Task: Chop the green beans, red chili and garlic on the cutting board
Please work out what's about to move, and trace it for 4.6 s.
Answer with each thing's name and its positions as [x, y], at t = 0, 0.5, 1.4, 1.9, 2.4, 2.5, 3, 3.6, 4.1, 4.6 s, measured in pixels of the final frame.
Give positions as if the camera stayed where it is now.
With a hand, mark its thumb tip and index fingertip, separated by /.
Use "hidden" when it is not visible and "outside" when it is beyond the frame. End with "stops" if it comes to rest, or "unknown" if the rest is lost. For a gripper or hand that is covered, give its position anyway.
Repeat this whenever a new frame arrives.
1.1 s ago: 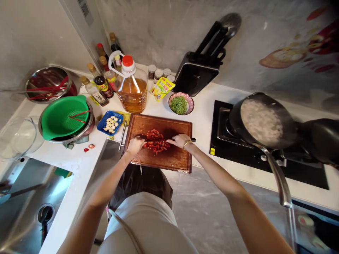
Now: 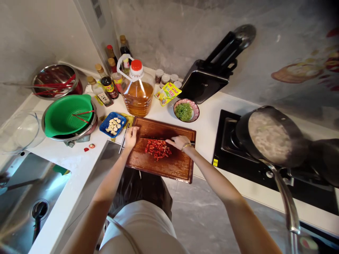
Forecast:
black kitchen cleaver: [162, 140] [166, 145] [168, 151] [161, 157] [162, 157] [162, 156] [164, 152] [164, 145] stops
left hand: [136, 128]/[140, 129] [145, 128]/[149, 131] [147, 132]/[150, 135] [137, 137]/[143, 143] [142, 138]/[145, 144] [141, 136]/[145, 143] [141, 133]/[145, 141] [140, 131]/[144, 138] [141, 134]/[144, 142] [140, 131]/[144, 139]
right hand: [165, 140]/[173, 143] [167, 145]/[175, 151] [168, 153]/[173, 159] [160, 159]/[168, 164] [163, 158]/[169, 162] [163, 157]/[169, 161] [164, 152]/[171, 157] [164, 149]/[172, 153] [164, 152]/[172, 157] [165, 148]/[172, 153]

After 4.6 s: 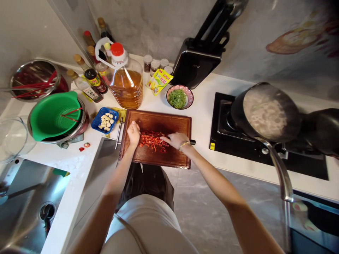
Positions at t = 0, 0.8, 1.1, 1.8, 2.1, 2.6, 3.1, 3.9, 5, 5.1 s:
black kitchen cleaver: [161, 137] [162, 138] [163, 143] [167, 154] [166, 142] [162, 144] [164, 138] [165, 136] [168, 146] [169, 147]
left hand: [133, 123]/[139, 131] [138, 122]/[141, 130] [137, 127]/[141, 135] [143, 138]/[146, 146] [142, 127]/[146, 135] [135, 131]/[140, 138] [141, 126]/[144, 133] [141, 123]/[145, 130] [145, 131]/[149, 138] [146, 130]/[149, 137]
right hand: [161, 138]/[170, 142] [162, 139]/[170, 144] [162, 144]/[171, 148] [167, 154]/[174, 160] [167, 143]/[174, 148] [161, 144]/[171, 147] [164, 139]/[173, 144] [165, 137]/[173, 141] [169, 148]/[176, 153] [169, 147]/[176, 152]

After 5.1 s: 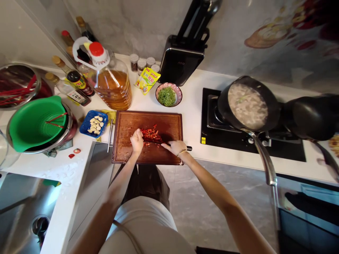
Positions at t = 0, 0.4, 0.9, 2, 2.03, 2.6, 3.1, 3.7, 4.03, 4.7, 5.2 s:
black kitchen cleaver: [161, 144] [158, 140] [159, 131] [162, 124] [163, 123] [161, 126] [161, 128] [163, 138] [161, 144] [160, 144] [150, 150]
chopped red chili: [150, 135] [150, 135] [150, 135] [150, 135] [150, 135] [150, 135] [150, 135] [145, 133] [142, 134] [147, 134] [148, 132]
left hand: [136, 130]/[140, 136] [131, 127]/[137, 134] [133, 117]/[138, 124] [140, 108]/[144, 115] [139, 108]/[144, 115] [143, 107]/[145, 114] [151, 104]/[150, 111] [153, 156]/[157, 145] [154, 157]/[159, 146] [139, 142]/[137, 130] [158, 161]/[163, 148]
right hand: [161, 144]/[169, 148] [159, 138]/[168, 142] [159, 130]/[168, 135] [163, 123]/[171, 129] [163, 123]/[171, 129] [161, 125]/[169, 132] [161, 128]/[166, 137] [170, 140]/[166, 152] [167, 145]/[164, 157] [164, 157]/[164, 162] [156, 161]/[157, 157]

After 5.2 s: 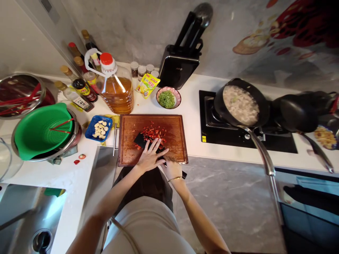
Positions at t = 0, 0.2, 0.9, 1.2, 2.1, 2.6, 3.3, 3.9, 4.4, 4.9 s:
black kitchen cleaver: [156, 151] [160, 153] [175, 149] [159, 139] [156, 140] [153, 141] [148, 142] [160, 135] [163, 133] [164, 132]
chopped red chili: [152, 134] [153, 135] [153, 137] [149, 137] [144, 140] [149, 142] [155, 143] [152, 140] stops
right hand: [162, 161]/[163, 158] [163, 162]/[166, 161] [176, 159]/[173, 163] [163, 152]/[162, 155] [164, 149]/[163, 157] unknown

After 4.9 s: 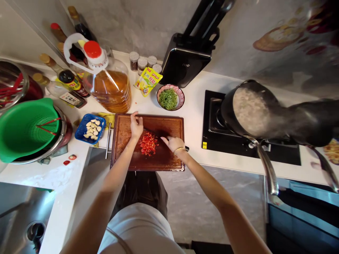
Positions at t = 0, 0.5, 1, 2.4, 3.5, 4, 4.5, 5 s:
black kitchen cleaver: [161, 138] [158, 147] [152, 157] [152, 158] [157, 153] [157, 152] [155, 148] [155, 152]
left hand: [142, 117]/[139, 113] [136, 125]/[134, 122] [125, 139]/[126, 135] [128, 139]/[128, 135] [133, 140]/[132, 136] [132, 141]/[132, 137] [127, 132]/[127, 129] [130, 138]/[129, 134]
right hand: [161, 137]/[167, 141] [158, 146]/[164, 149] [154, 159]/[163, 161] [153, 159]/[162, 161] [159, 154]/[166, 154] [158, 155]/[166, 156] [155, 150]/[164, 152] [156, 155]/[164, 155]

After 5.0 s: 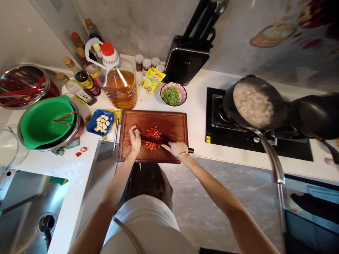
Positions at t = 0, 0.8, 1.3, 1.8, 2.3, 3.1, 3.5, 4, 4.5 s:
black kitchen cleaver: [160, 143] [163, 139] [162, 137] [162, 134] [162, 134] [162, 135] [161, 147] [161, 150] [164, 145]
left hand: [137, 129]/[136, 126] [140, 121]/[137, 119] [136, 122]/[134, 119] [138, 119]/[136, 117] [140, 118]/[138, 115] [138, 122]/[136, 117] [136, 130]/[132, 125] [138, 134]/[134, 129] [138, 132]/[135, 127]
right hand: [162, 145]/[170, 147] [164, 140]/[171, 142] [163, 138]/[171, 141] [163, 135]/[171, 138] [163, 135]/[171, 139] [163, 136]/[170, 139] [163, 147]/[171, 152] [163, 152]/[171, 155] [166, 148]/[174, 151]

